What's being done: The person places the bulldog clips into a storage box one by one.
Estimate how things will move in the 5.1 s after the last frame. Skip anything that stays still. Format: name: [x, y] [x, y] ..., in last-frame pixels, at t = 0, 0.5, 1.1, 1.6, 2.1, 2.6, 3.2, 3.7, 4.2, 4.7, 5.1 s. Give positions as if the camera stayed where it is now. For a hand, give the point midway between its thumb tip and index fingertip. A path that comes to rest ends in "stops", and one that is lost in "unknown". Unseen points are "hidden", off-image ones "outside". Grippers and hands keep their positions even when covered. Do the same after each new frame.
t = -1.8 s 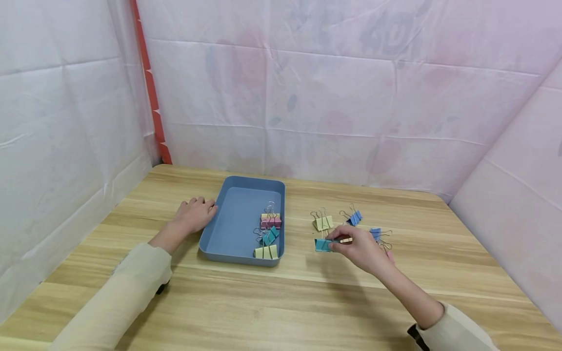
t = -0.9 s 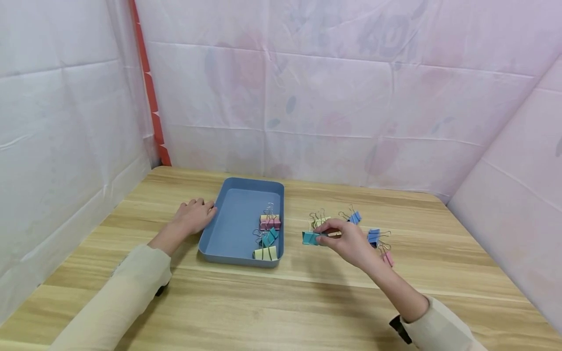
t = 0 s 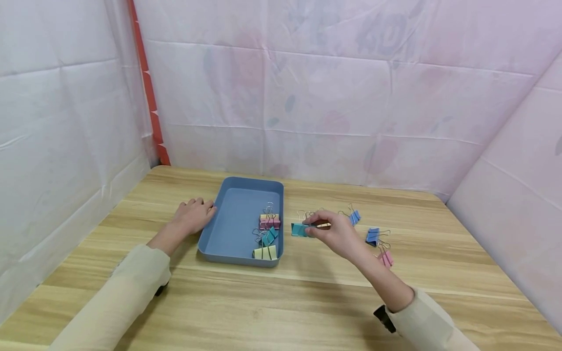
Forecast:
teal bulldog clip: [299, 230] [289, 227] [275, 224] [261, 229] [245, 231] [242, 232] [236, 244] stops
right hand: [314, 231] [304, 228] [289, 225] [274, 227] [258, 229] [254, 231] [247, 240] [246, 243] [248, 240] [260, 226] [273, 216]

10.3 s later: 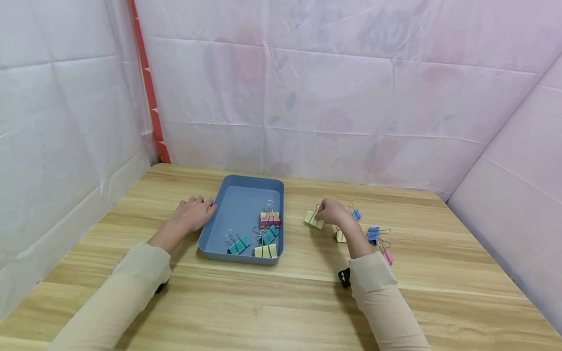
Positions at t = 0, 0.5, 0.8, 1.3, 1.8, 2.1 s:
yellow bulldog clip: [313, 219] [314, 217] [311, 213] [306, 210] [294, 210] [286, 209]
right hand: [328, 218] [327, 216] [325, 212] [319, 208] [306, 209] [298, 209]

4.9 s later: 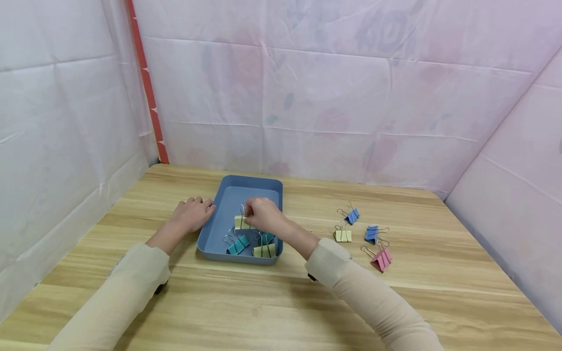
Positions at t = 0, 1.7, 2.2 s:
right hand: [253, 222] [261, 214] [278, 215]

